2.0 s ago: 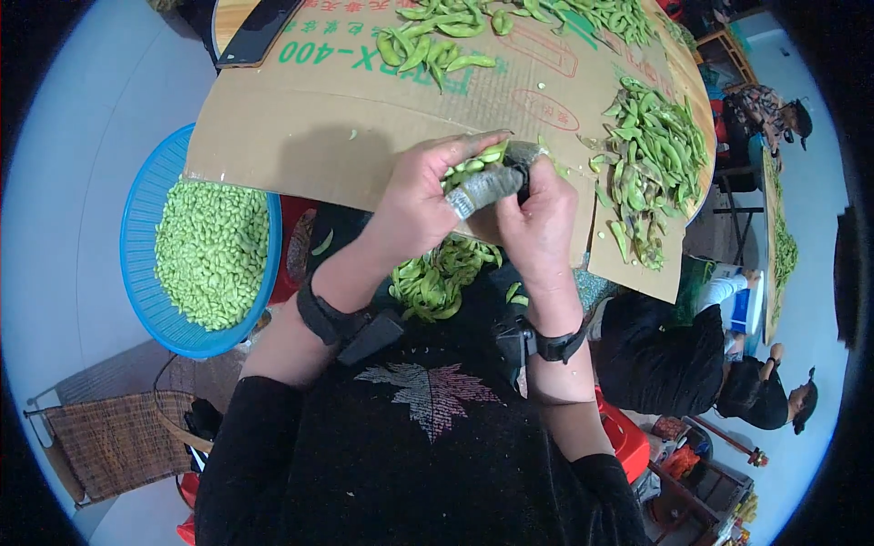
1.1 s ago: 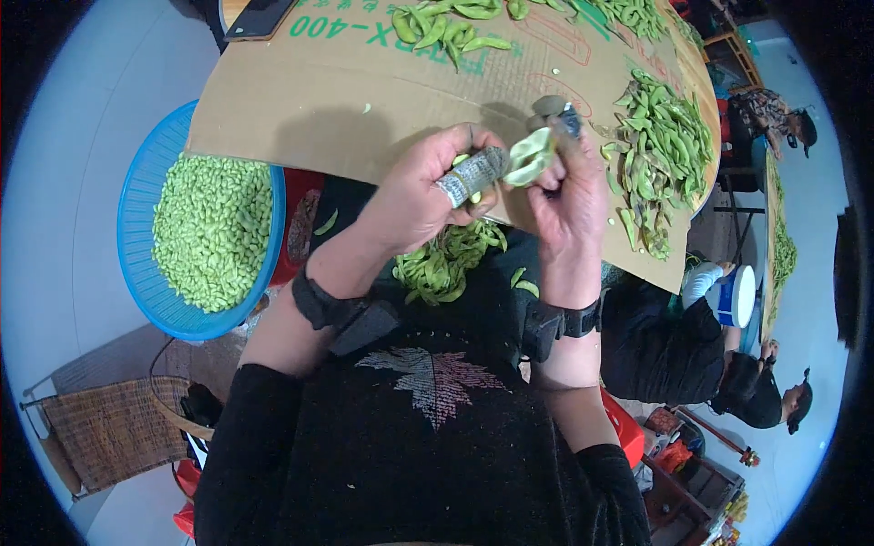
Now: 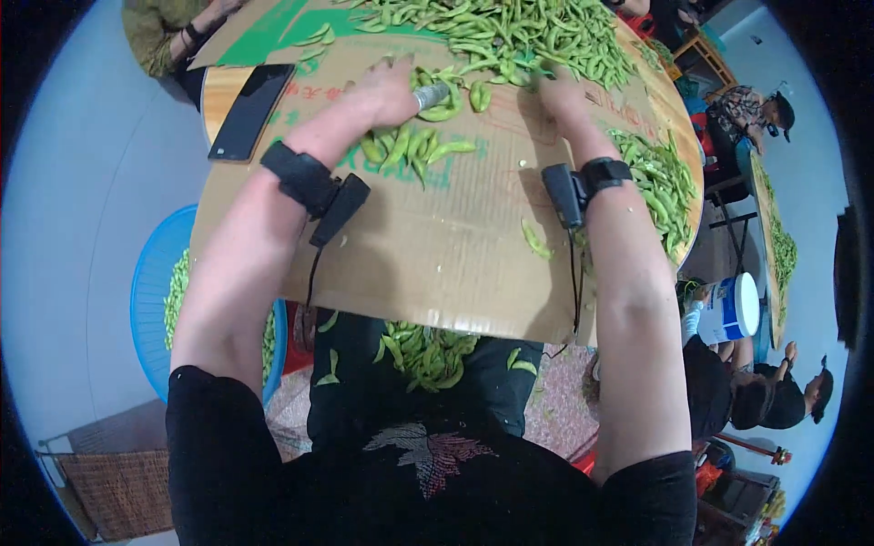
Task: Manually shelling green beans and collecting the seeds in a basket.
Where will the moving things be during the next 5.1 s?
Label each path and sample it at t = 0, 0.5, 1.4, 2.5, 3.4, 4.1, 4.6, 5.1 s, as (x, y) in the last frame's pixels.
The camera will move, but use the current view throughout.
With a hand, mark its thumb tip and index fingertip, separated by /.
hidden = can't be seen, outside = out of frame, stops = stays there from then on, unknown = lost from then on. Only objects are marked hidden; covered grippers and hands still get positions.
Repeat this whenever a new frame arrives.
bunch of green bean pods: (421, 126) (475, 190) (466, 190) stops
green bean pod: hidden hidden (524, 220) (461, 296) (476, 298) (457, 297) (459, 274) (465, 303)
left hand: (435, 93)/(410, 55) (478, 170)/(475, 120) (476, 256)/(484, 220) (451, 266)/(462, 267) (478, 269)/(481, 277) (448, 272)/(453, 264) (466, 289)/(465, 276) (455, 278)/(457, 227)
right hand: (531, 73)/(540, 65) (522, 147)/(517, 130) (536, 242)/(547, 230) (478, 302)/(461, 305) (486, 306)/(478, 315) (470, 308)/(456, 310) (485, 298)/(486, 295) (502, 295)/(505, 277)

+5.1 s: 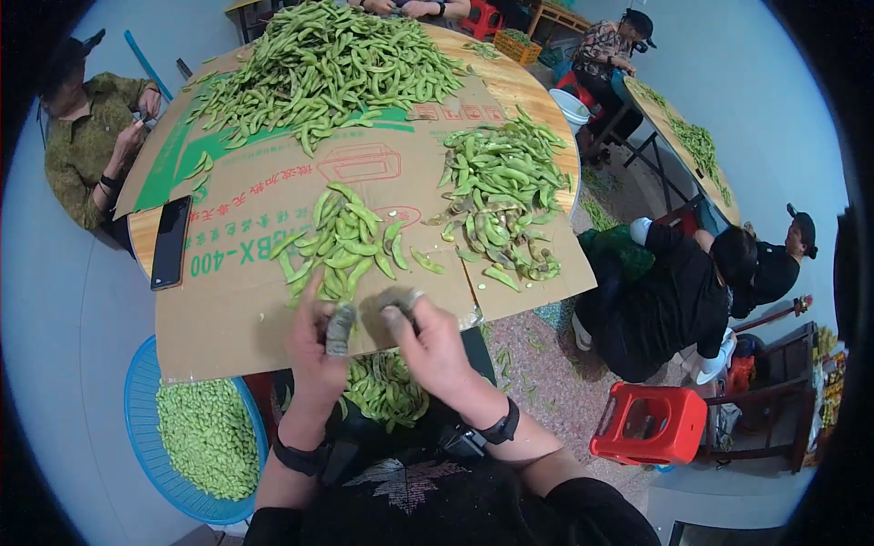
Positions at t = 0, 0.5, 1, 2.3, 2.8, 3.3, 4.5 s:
green bean pod: (366, 336) (381, 356) hidden hidden hidden hidden hidden
green bean pod: (391, 235) (391, 235) (391, 235) (374, 311) (373, 308) (385, 327) hidden
handful of shelled beans: hidden hidden hidden hidden (355, 322) (362, 341) hidden
left hand: (349, 319)/(334, 280) (370, 373)/(376, 342) (322, 334)/(325, 324) (367, 313)/(371, 302) (390, 321)/(379, 311) (391, 337)/(377, 287) (340, 332)/(340, 305)
right hand: (388, 316)/(387, 302) (383, 324)/(373, 320) (407, 269)/(426, 261) (396, 316)/(385, 321) (398, 323)/(384, 317) (401, 303)/(396, 284) (374, 310)/(383, 307)

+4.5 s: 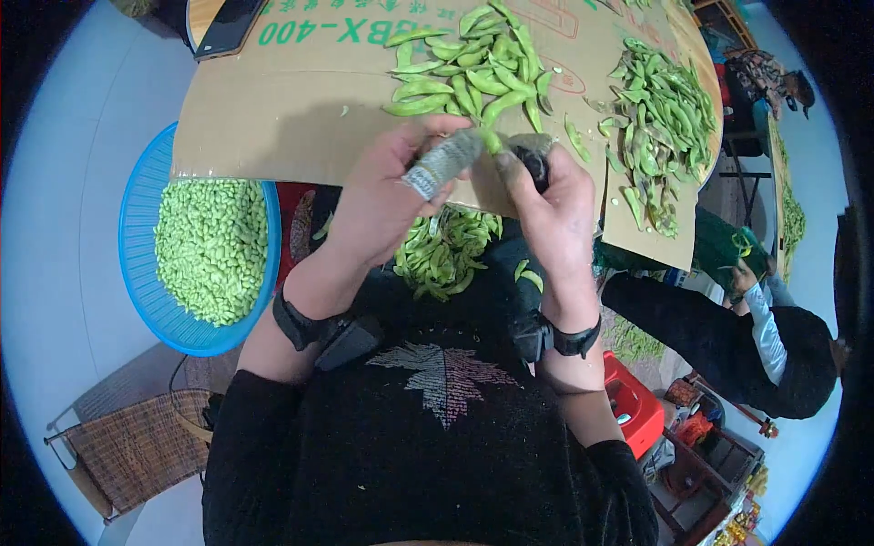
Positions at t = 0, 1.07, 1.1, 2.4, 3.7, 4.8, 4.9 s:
green bean pod: (490, 141) (490, 188) (488, 187) hidden hidden hidden hidden
green bean pod: hidden hidden hidden (512, 122) (477, 133) (474, 149) (457, 136)
left hand: (450, 167)/(465, 132) (468, 177)/(482, 156) (469, 177)/(481, 156) (478, 167)/(498, 132) (485, 178)/(487, 148) (490, 177)/(501, 149) (479, 163)/(487, 146)
right hand: (499, 158)/(508, 161) (510, 187)/(493, 188) (508, 187)/(492, 190) (534, 143)/(525, 145) (504, 173)/(492, 166) (504, 166)/(496, 159) (500, 174)/(484, 171)

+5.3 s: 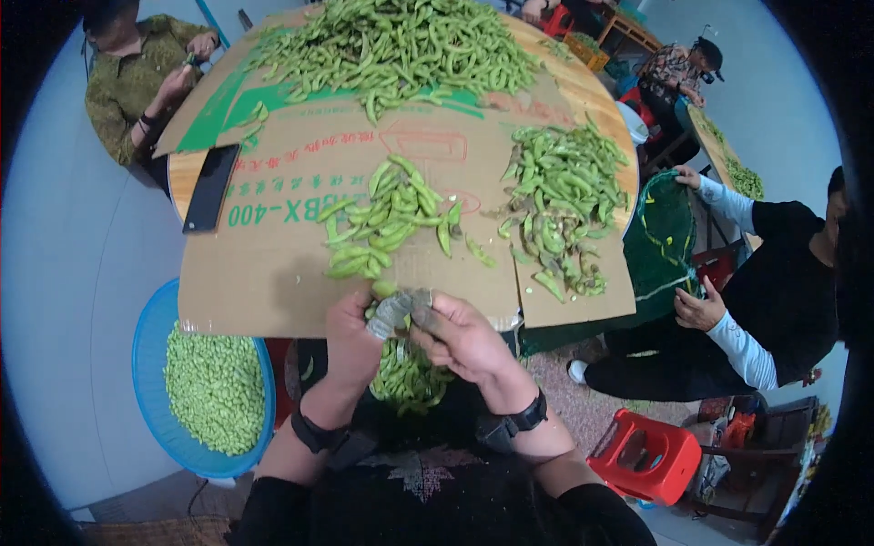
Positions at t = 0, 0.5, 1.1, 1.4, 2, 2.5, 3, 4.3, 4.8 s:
green bean pod: hidden hidden hidden (449, 222) (402, 300) (407, 313) (394, 271) hidden hidden
green bean pod: hidden hidden hidden hidden hidden hidden hidden (398, 235) (414, 293)
handful of shelled beans: hidden hidden hidden (374, 336) hidden hidden (382, 289) hidden hidden
left hand: (399, 302)/(399, 297) (409, 313)/(397, 287) (380, 319)/(387, 303) (401, 338)/(412, 308) (388, 299)/(385, 277) (392, 298)/(397, 287) (410, 289)/(408, 276) (338, 287)/(344, 277) (391, 303)/(398, 274)
right hand: (419, 313)/(397, 306) (419, 302)/(406, 302) (450, 240)/(468, 238) (466, 239)/(477, 238) (428, 296)/(409, 310) (425, 304)/(406, 317) (429, 288)/(429, 293) (396, 259)/(414, 252) (425, 285)/(410, 292)

